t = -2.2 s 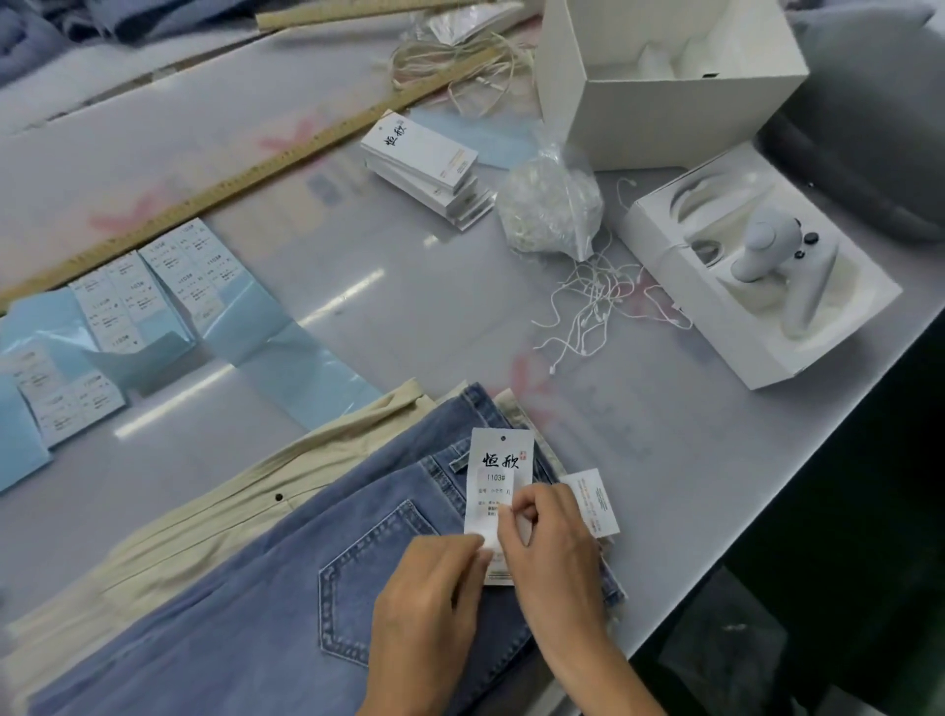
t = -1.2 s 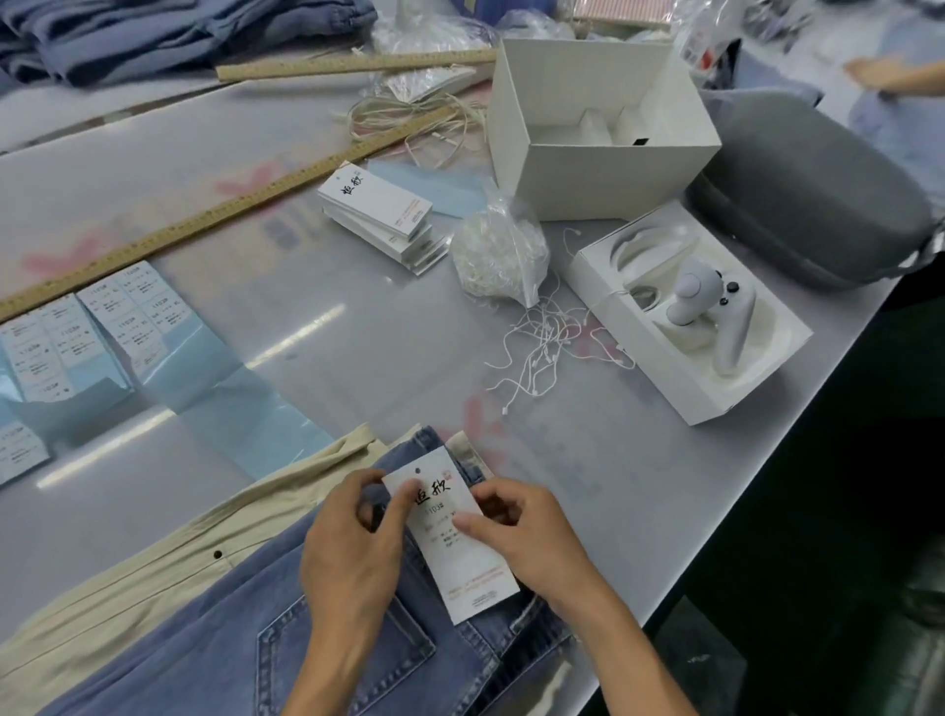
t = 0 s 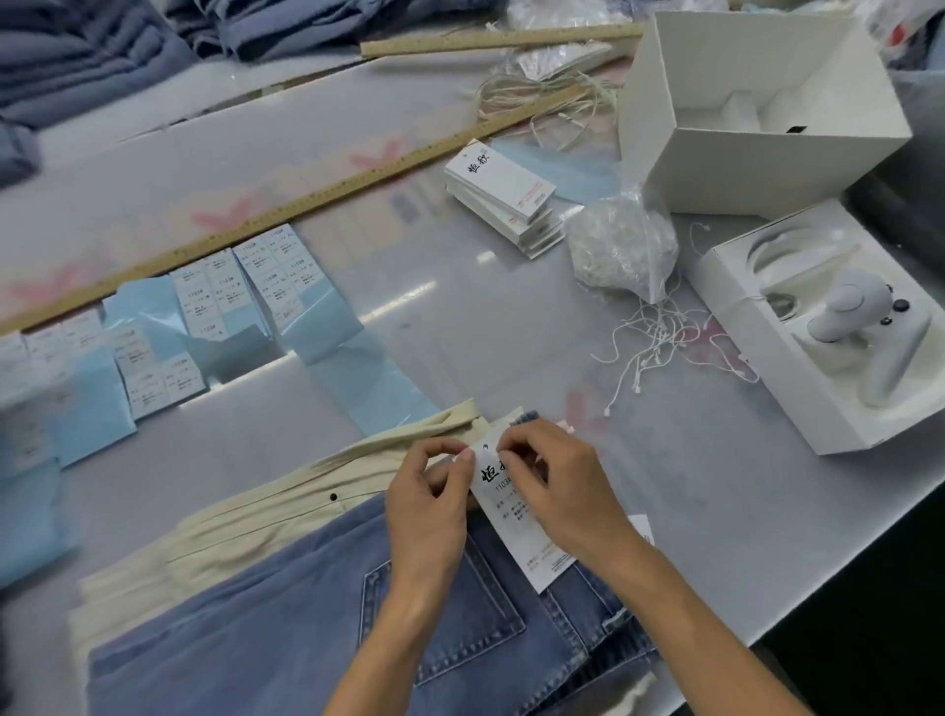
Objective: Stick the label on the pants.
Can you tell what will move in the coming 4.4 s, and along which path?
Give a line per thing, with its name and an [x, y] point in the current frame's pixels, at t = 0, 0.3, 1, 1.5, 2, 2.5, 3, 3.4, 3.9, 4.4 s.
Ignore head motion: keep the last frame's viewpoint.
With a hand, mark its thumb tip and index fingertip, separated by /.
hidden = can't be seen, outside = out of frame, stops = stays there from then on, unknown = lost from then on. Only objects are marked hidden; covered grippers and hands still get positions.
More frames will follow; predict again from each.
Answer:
white hang tag: [520, 517] [517, 520] [516, 500] [511, 493] [508, 489] [504, 495] [512, 498] [627, 526] [663, 478] [642, 522]
white tag string: [499, 447] [492, 452] [507, 455] [504, 458] [505, 460] [494, 469] [502, 466] [628, 409] [647, 460] [519, 486]
left hand: [465, 447]/[466, 450] [472, 449]/[480, 449] [480, 462]/[479, 443] [480, 463]/[480, 443] [486, 470]/[490, 449] [490, 478]/[492, 455] [501, 470]/[507, 466] [592, 387]/[639, 355] [523, 488]/[513, 484] [501, 485]/[511, 485]
right hand: [504, 454]/[500, 454] [500, 455]/[499, 457] [511, 460]/[509, 461] [511, 464]/[510, 467] [511, 463]/[511, 468] [504, 472]/[500, 472] [513, 471]/[508, 466] [583, 405]/[596, 366] [658, 474]/[654, 452] [523, 487]/[524, 505]

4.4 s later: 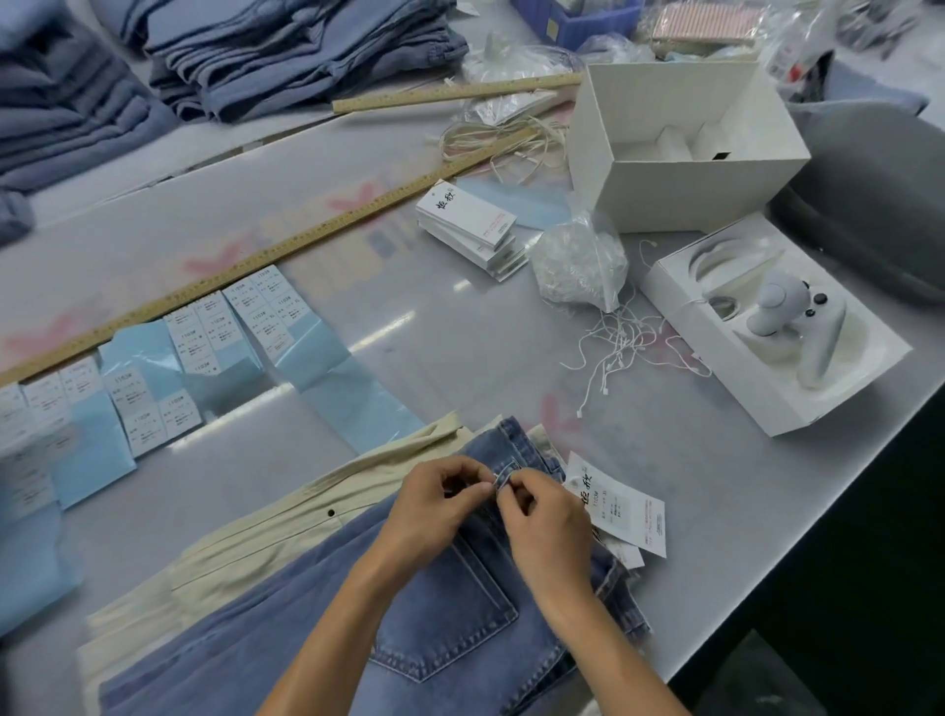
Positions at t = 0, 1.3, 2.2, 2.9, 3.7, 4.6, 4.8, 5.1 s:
white hang tag: [614, 505] [565, 473] [548, 477] [545, 458] [549, 457] [454, 597] [604, 494] [604, 494]
white tag string: [502, 484] [457, 446] [532, 454] [531, 467] [525, 487] [484, 504] stops
left hand: [486, 485]/[495, 483] [392, 421]/[401, 423] [519, 459]/[533, 446] [518, 468]/[535, 451] [533, 480]/[525, 486] [219, 598]/[222, 587] [24, 715]/[12, 709] outside
right hand: [506, 486]/[508, 501] [582, 475]/[577, 443] [550, 462]/[551, 443] [543, 466]/[539, 453] [529, 488]/[529, 476] [460, 579]/[458, 572] [284, 656]/[288, 668] outside

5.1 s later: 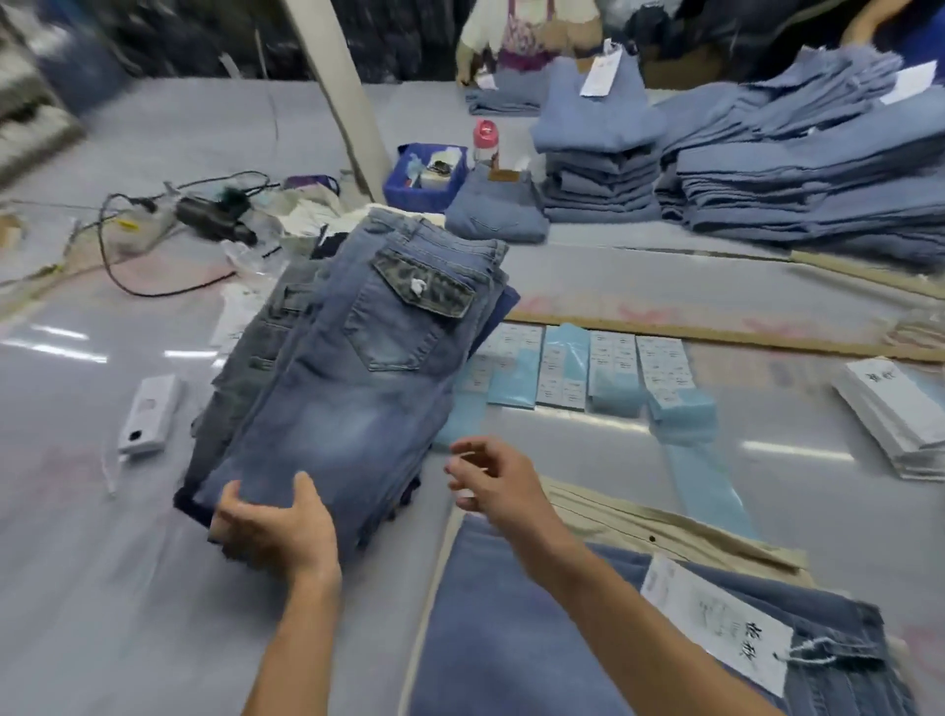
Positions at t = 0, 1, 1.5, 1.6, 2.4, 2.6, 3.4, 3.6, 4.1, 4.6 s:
blue jeans with leopard-print pocket flap: [354, 376] [551, 544] [671, 645] [620, 655] [591, 642] [588, 624] [606, 642] [601, 642] [579, 632] [565, 634]

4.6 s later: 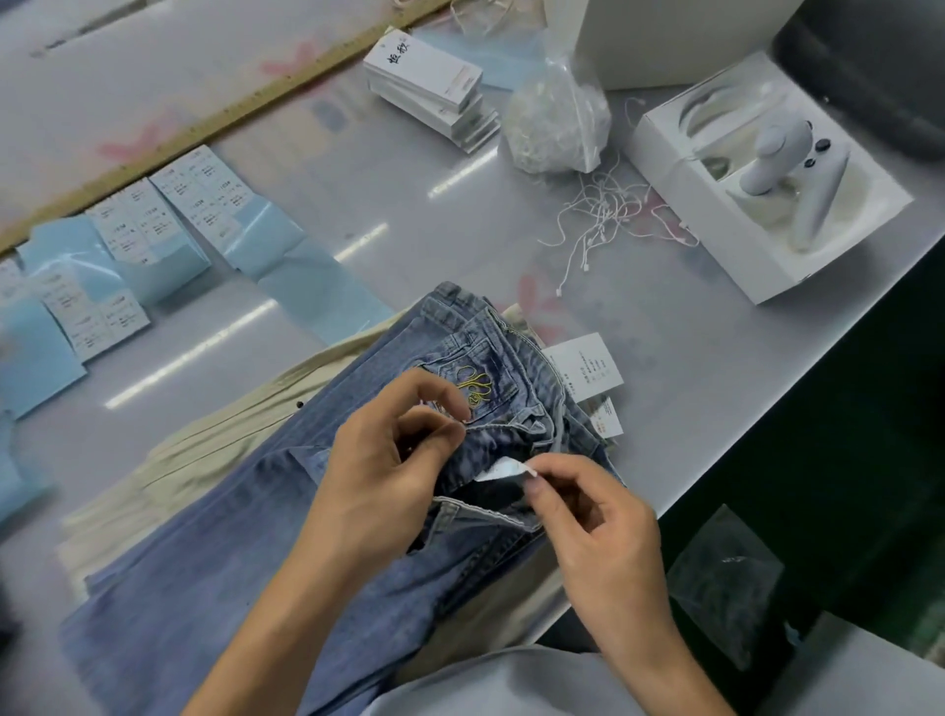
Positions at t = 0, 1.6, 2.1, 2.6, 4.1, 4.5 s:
blue jeans with leopard-print pocket flap: [325, 531] [370, 517] [423, 438] stops
left hand: [455, 432]/[464, 415] [389, 541]/[391, 490] unknown
right hand: [523, 477]/[517, 472] [458, 400]/[466, 319] unknown

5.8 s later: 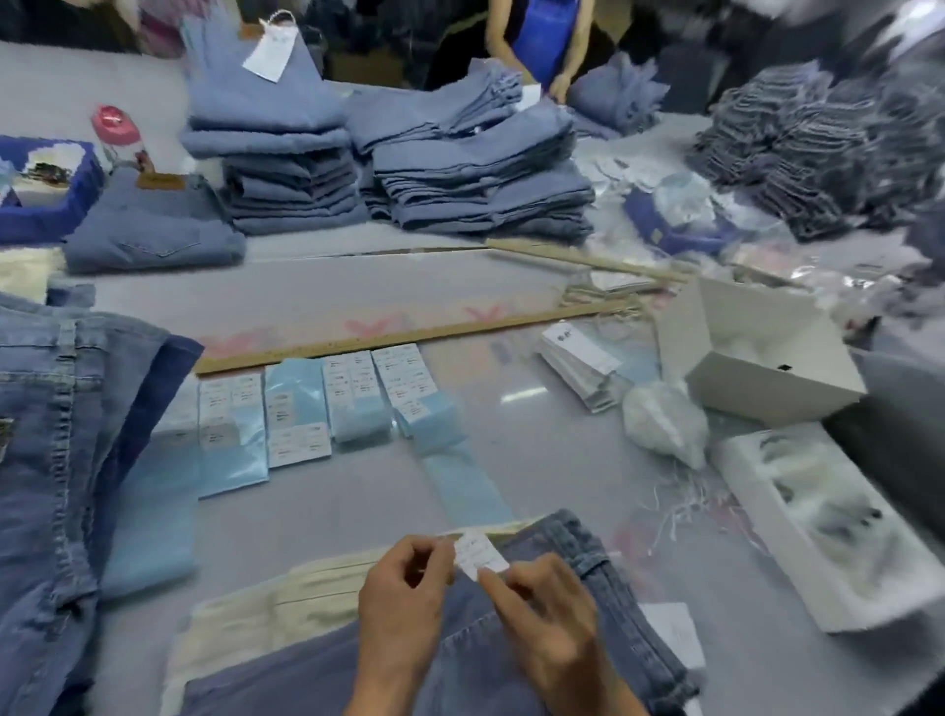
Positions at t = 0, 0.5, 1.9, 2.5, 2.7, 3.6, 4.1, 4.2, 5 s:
small white size sticker: [478, 555] [565, 590] [723, 448] [733, 465] [741, 462] [656, 668] outside outside outside
white hang tag: [582, 347] [582, 347] [582, 347] [590, 348] [592, 335] [593, 697] [609, 715] outside outside
left hand: [448, 550]/[454, 567] [526, 581]/[517, 549] [625, 378]/[619, 367] [599, 343]/[594, 347] [600, 308]/[589, 310] outside outside outside outside
right hand: [501, 577]/[495, 549] [576, 610]/[577, 564] [702, 477]/[713, 469] [713, 495]/[726, 482] [719, 492]/[730, 481] [641, 682]/[649, 685] outside outside outside

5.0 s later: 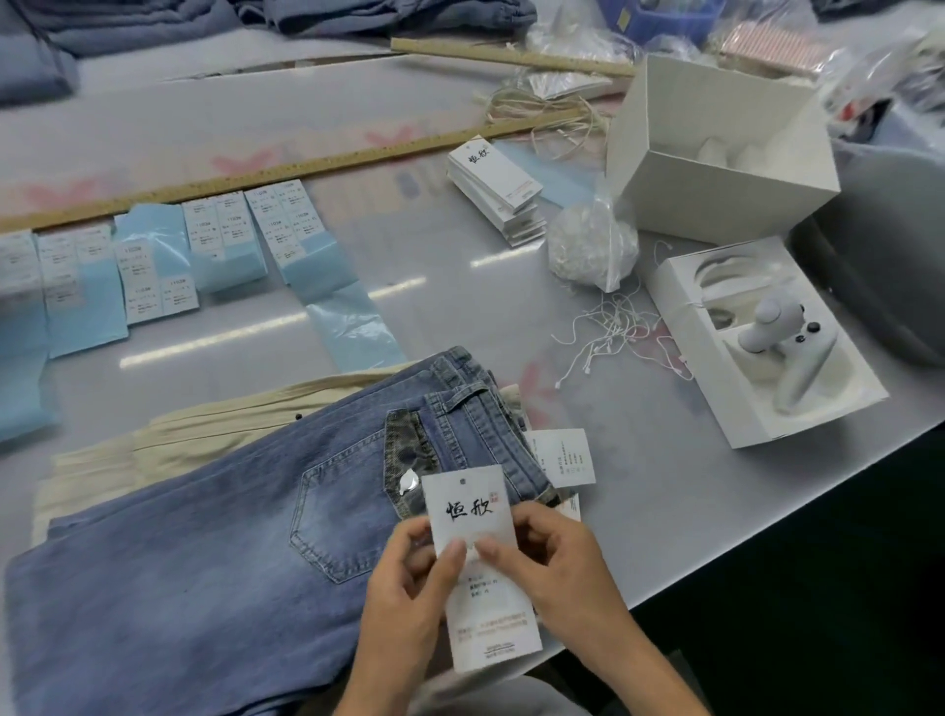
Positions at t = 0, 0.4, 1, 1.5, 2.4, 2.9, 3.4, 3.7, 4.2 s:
small white size sticker: [481, 568] [483, 464] [482, 485] [486, 491] [490, 494] [490, 492] [489, 511] [494, 522] [491, 547]
white hang tag: [481, 568] [486, 460] [487, 477] [491, 485] [493, 490] [491, 489] [489, 506] [492, 518] [490, 541]
white tag string: hidden [585, 354] [594, 369] [610, 382] [467, 425] [465, 429] [456, 438] [453, 446] [462, 458]
left hand: [466, 545]/[455, 528] [470, 411]/[465, 383] [465, 423]/[470, 405] [459, 417]/[454, 419] [439, 414]/[448, 419] [435, 418]/[449, 419] [425, 448]/[466, 434] [450, 464]/[462, 448] [463, 460]/[472, 456]
right hand: [477, 541]/[478, 524] [614, 372]/[607, 374] [595, 389]/[596, 398] [608, 388]/[612, 387] [468, 432]/[469, 430] [471, 433]/[474, 432] [459, 443]/[460, 444] [458, 455]/[460, 455] [462, 472]/[465, 470]

